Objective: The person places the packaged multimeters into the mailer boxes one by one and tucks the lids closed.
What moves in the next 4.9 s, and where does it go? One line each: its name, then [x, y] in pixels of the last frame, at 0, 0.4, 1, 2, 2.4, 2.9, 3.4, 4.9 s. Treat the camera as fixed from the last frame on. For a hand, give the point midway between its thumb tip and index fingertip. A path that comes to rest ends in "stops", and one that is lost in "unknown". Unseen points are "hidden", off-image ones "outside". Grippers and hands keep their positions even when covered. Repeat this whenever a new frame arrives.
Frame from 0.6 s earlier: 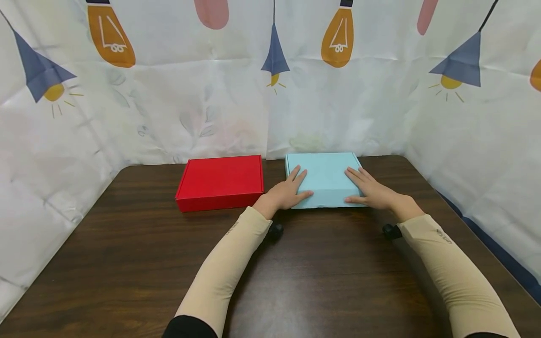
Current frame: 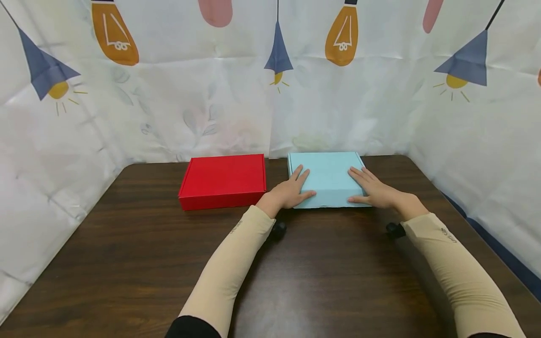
right hand: [342, 186] [350, 189] [368, 195] [368, 196] [368, 193] [370, 194] [368, 193] [361, 187]

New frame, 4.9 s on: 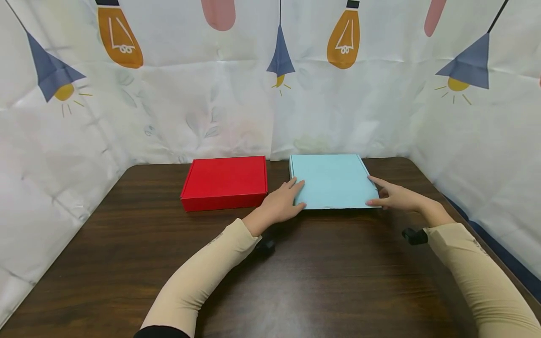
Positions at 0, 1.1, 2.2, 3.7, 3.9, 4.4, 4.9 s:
right hand: [362, 189] [362, 188] [362, 188] [345, 188] [342, 188] stops

